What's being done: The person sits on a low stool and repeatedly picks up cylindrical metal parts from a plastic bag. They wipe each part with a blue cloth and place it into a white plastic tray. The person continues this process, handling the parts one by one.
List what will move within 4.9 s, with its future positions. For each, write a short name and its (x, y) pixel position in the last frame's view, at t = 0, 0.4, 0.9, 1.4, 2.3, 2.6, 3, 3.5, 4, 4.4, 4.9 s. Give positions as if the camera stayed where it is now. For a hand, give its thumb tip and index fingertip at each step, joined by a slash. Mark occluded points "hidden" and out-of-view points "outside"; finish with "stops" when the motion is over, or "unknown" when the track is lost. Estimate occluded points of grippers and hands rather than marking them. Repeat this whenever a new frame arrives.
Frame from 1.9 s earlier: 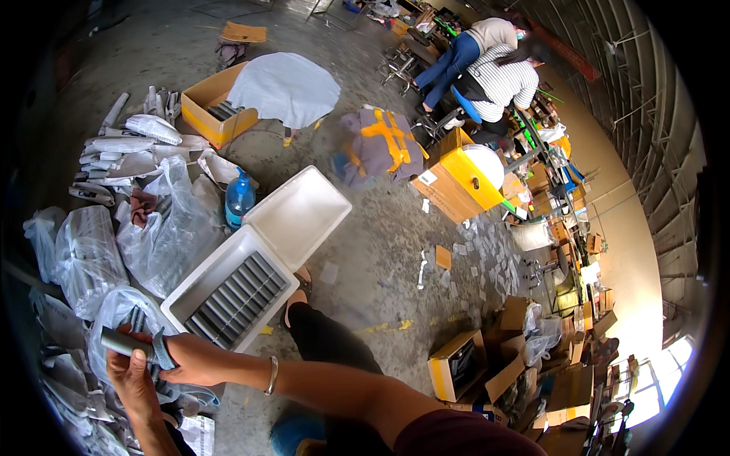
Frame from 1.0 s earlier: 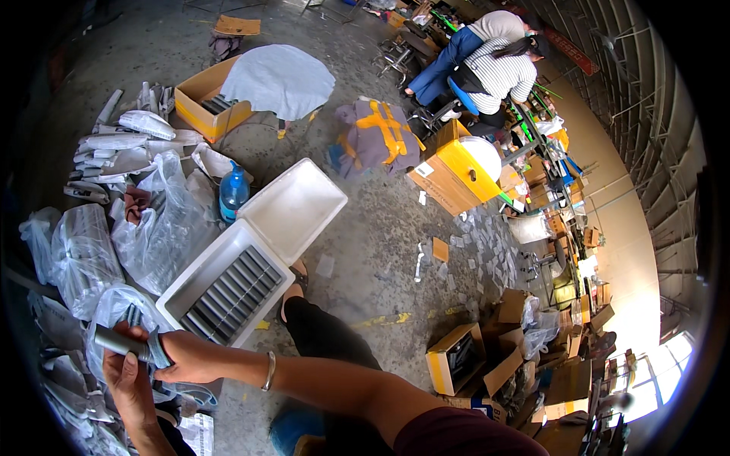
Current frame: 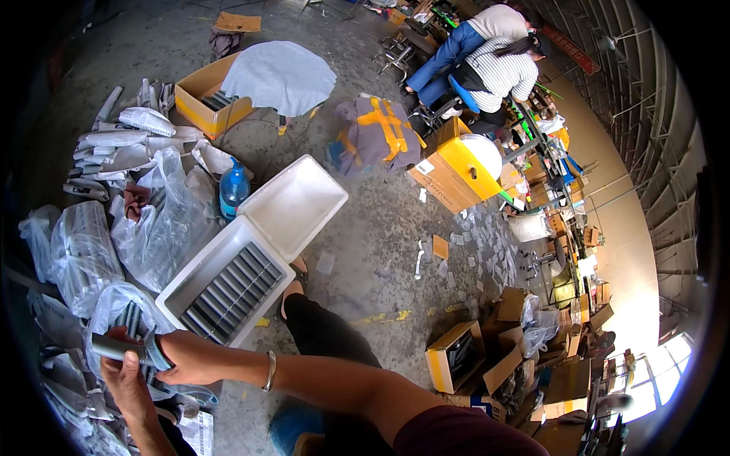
light blue cloth: (156, 351) (155, 349) (155, 346) (155, 347) (230, 345) stops
left hand: (132, 353)/(120, 329) (134, 351)/(119, 328) (136, 354)/(124, 330) (136, 356)/(124, 328) (97, 338)/(113, 334) (100, 340)/(115, 335) (100, 342)/(115, 336) (96, 340)/(113, 331) (102, 343)/(111, 326) (107, 343)/(109, 323) (112, 348)/(97, 326)
right hand: (165, 376)/(167, 359) (167, 375)/(169, 358) (163, 372)/(164, 352) (163, 371)/(163, 353) (199, 376)/(202, 375) stops

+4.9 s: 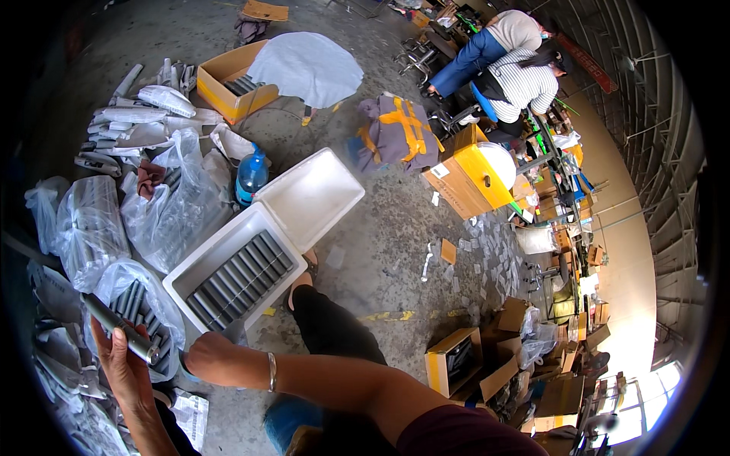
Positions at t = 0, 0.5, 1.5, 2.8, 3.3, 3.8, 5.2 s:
grey metal cylinder: (120, 328) (123, 332) (143, 335) (146, 332) (144, 333) (144, 331) (150, 334)
left hand: (116, 327)/(100, 303) (117, 328)/(92, 303) (134, 325)/(106, 299) (138, 322)/(110, 296) (135, 324)/(109, 301) (132, 322)/(107, 300) (141, 323)/(113, 300)

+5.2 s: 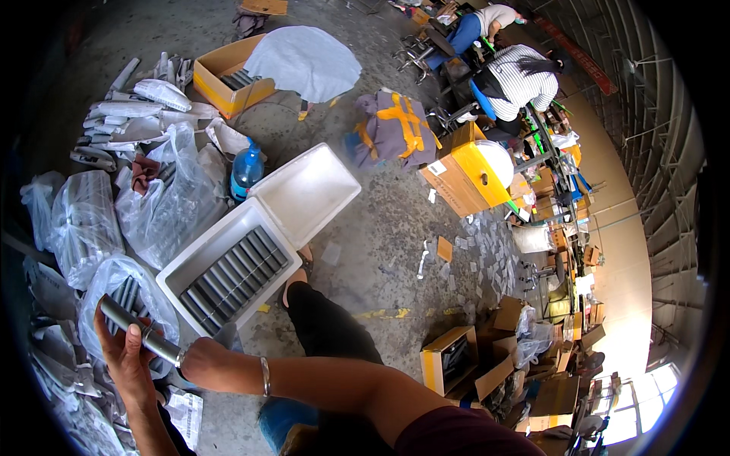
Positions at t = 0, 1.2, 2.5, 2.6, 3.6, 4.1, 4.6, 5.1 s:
grey metal cylinder: (141, 332) (142, 331) (151, 315) (153, 314) (210, 291) (217, 303) stops
light blue cloth: (226, 336) (225, 336) (248, 367) (251, 366) (264, 382) (263, 385) (267, 382) (273, 384)
left hand: (132, 321)/(104, 297) (133, 321)/(107, 297) (133, 303)/(113, 286) (134, 303)/(115, 286) (207, 279)/(189, 262) (214, 287)/(198, 279) (206, 287)/(189, 274) (153, 351)/(149, 346)
right hand: (198, 370)/(202, 372) (197, 372)/(201, 373) (233, 403)/(233, 402) (234, 402)/(235, 401) (256, 422)/(254, 421) stops

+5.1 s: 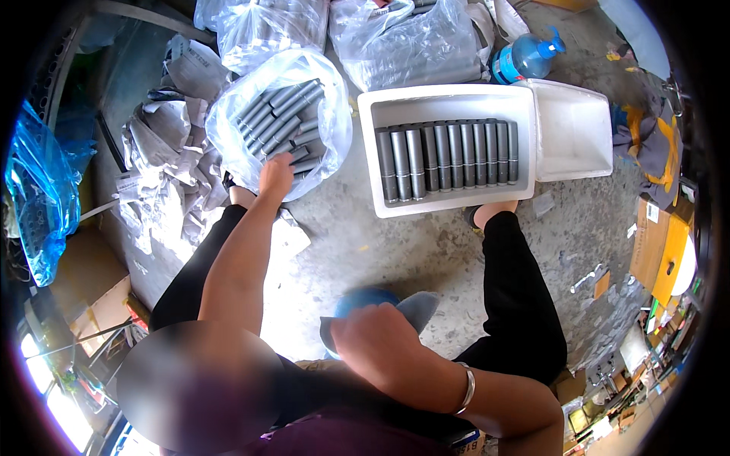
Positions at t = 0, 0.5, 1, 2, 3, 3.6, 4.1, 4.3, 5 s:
grey metal cylinder: hidden hidden hidden (393, 193) (420, 222) (412, 244) (424, 253) (416, 230) (406, 144)
light blue cloth: (415, 310) (419, 304) (415, 295) (453, 142) (424, 162) (406, 183) (424, 174) (427, 169) (356, 236)
left hand: (291, 168)/(290, 161) (304, 180)/(302, 167) (286, 140)/(284, 127) (340, 216)/(342, 181) (440, 258)/(426, 241) (421, 302)/(433, 282) (390, 285)/(414, 287) (403, 263)/(403, 258) (257, 181)/(276, 150)
right hand: (353, 342)/(354, 337) (349, 332)/(352, 328) (355, 323)/(353, 316) (552, 123)/(468, 92) (438, 97)/(426, 100) (438, 95)/(417, 103) (485, 92)/(452, 107) (440, 110)/(434, 108) (339, 210)/(342, 190)

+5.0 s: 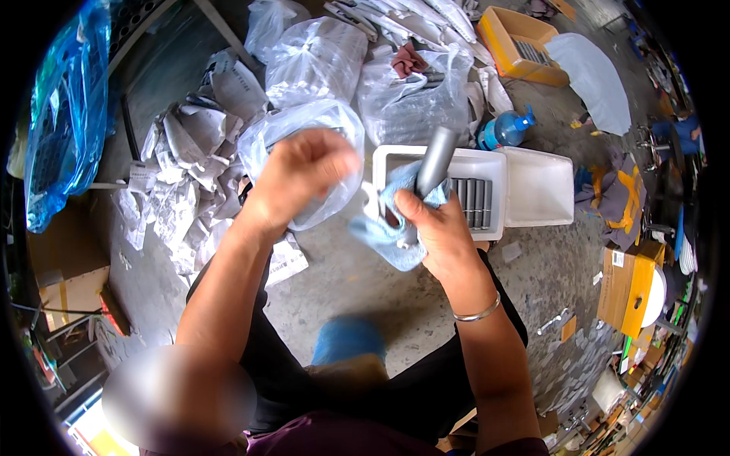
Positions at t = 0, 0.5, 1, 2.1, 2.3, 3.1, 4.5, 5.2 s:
grey metal cylinder: (432, 169) (369, 191) (363, 182) (371, 163) (357, 154) (379, 190) (360, 163) (356, 159)
light blue cloth: (398, 217) (363, 246) (371, 243) (380, 243) (451, 198) (401, 176) (428, 178) (415, 178)
left hand: (358, 170)/(354, 162) (364, 160)/(375, 134) (326, 119)/(373, 126) (389, 183)/(399, 175) (376, 170)/(384, 167) (393, 211)/(389, 209) (386, 195)/(388, 172) (382, 181)/(380, 166)
right hand: (394, 198)/(392, 191) (342, 241)/(353, 235) (348, 239)/(359, 236) (368, 223)/(371, 206) (442, 177)/(444, 164) (407, 197)/(394, 165) (435, 155)/(432, 140) (420, 162)/(417, 146)

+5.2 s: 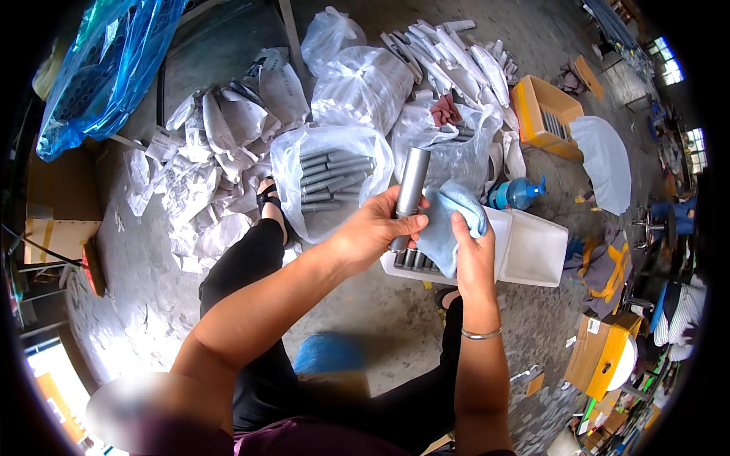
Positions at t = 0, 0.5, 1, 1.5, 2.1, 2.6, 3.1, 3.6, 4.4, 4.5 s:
grey metal cylinder: (409, 196) (401, 186) (399, 182) (403, 184) (418, 183) (412, 184) (418, 196) (392, 228) (394, 215) (393, 209)
light blue cloth: (448, 223) (443, 226) (442, 225) (445, 229) (451, 227) (453, 227) (416, 264) (378, 305) (381, 295) (380, 284)
left hand: (429, 221)/(426, 207) (423, 207)/(421, 193) (421, 203)/(419, 187) (420, 211)/(421, 183) (425, 219)/(437, 184) (420, 197)/(430, 185) (430, 218)/(433, 192) (435, 228)/(447, 221) (432, 217)/(434, 218) (430, 200)/(429, 200)
right hand: (457, 212)/(455, 196) (450, 217)/(449, 202) (450, 221)/(445, 210) (494, 210)/(461, 199) (528, 224)/(466, 195) (531, 224)/(470, 196) (429, 245)/(421, 219) (364, 289)/(367, 248) (374, 277)/(373, 252) (372, 262)/(380, 246)

